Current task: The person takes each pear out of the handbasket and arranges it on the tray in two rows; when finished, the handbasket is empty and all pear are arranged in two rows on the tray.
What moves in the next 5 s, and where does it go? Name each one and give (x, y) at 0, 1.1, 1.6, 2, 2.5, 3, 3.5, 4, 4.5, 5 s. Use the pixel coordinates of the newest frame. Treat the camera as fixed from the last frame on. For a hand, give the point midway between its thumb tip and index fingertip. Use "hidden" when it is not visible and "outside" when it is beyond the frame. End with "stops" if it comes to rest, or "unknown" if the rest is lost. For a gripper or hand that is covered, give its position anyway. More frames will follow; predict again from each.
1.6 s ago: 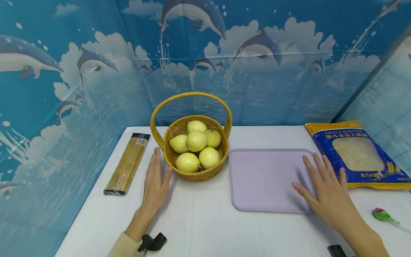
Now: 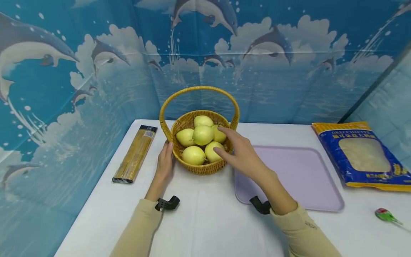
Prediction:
yellow-green pear: (203, 135) (203, 135) (208, 139) (223, 139) (253, 123) (248, 144) (245, 148) stops
right hand: (222, 138) (207, 135) (213, 139) (228, 140) (257, 123) (254, 142) (255, 146) (256, 136) (242, 136) (225, 136)

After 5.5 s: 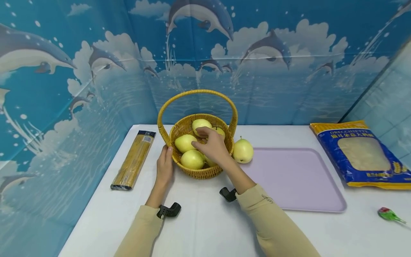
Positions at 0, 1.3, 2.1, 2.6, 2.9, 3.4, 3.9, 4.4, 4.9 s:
yellow-green pear: (186, 143) (185, 141) (200, 143) (213, 157) (230, 153) (260, 144) (277, 151) stops
right hand: (200, 135) (190, 140) (204, 140) (216, 153) (232, 149) (263, 138) (282, 146) (283, 147) (284, 148)

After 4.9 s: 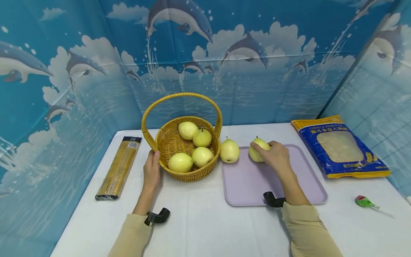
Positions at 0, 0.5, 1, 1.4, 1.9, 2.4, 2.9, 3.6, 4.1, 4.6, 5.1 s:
yellow-green pear: (180, 163) (180, 163) (180, 163) (180, 163) (180, 163) (180, 163) (180, 162) (176, 160) (181, 154) (200, 153) (235, 146)
right hand: (267, 145) (267, 144) (261, 134) (246, 136) (237, 141) (202, 149) (184, 156) (180, 159) (183, 152) (202, 150) (239, 141)

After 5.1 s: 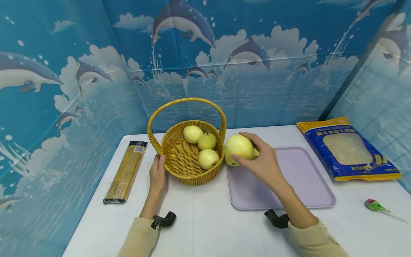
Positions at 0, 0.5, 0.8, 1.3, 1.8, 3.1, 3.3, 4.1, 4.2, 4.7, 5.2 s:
yellow-green pear: (239, 149) (282, 135) (295, 141) (296, 148) (299, 148) (302, 150) stops
yellow-green pear: (208, 159) (208, 159) (208, 159) (208, 159) (208, 159) (208, 159) (208, 159) (208, 159) (208, 159) (209, 158) (200, 164)
right hand: (243, 145) (287, 130) (301, 136) (302, 143) (305, 143) (262, 139) (253, 143) (221, 150) (218, 150) (212, 153) (201, 163)

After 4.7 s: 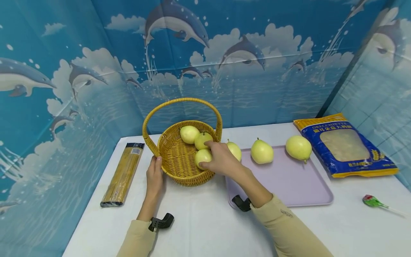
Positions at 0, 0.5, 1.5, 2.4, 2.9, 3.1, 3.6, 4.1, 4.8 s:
yellow-green pear: (204, 158) (195, 165) (200, 155) (240, 189) (240, 191) stops
wicker handbasket: (189, 153) (189, 153) (189, 153) (189, 153) (189, 153) (189, 153) (189, 152) (186, 152) (179, 154)
left hand: (167, 155) (167, 155) (167, 155) (167, 155) (161, 150) (164, 150) (168, 150) (166, 157) (164, 164)
right hand: (208, 153) (198, 163) (203, 152) (244, 184) (244, 186) (246, 183) (249, 178) stops

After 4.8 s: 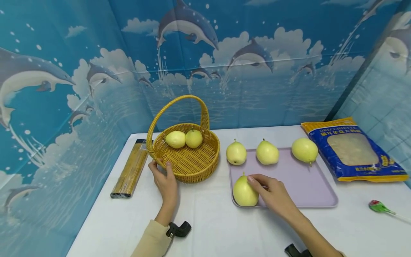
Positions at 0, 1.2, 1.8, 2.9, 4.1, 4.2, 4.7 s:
yellow-green pear: (194, 138) (194, 138) (194, 140) (194, 139) (220, 140) (227, 142) (264, 161)
right hand: (254, 177) (218, 137) (201, 130) (199, 136) (228, 138) (234, 140) (271, 157)

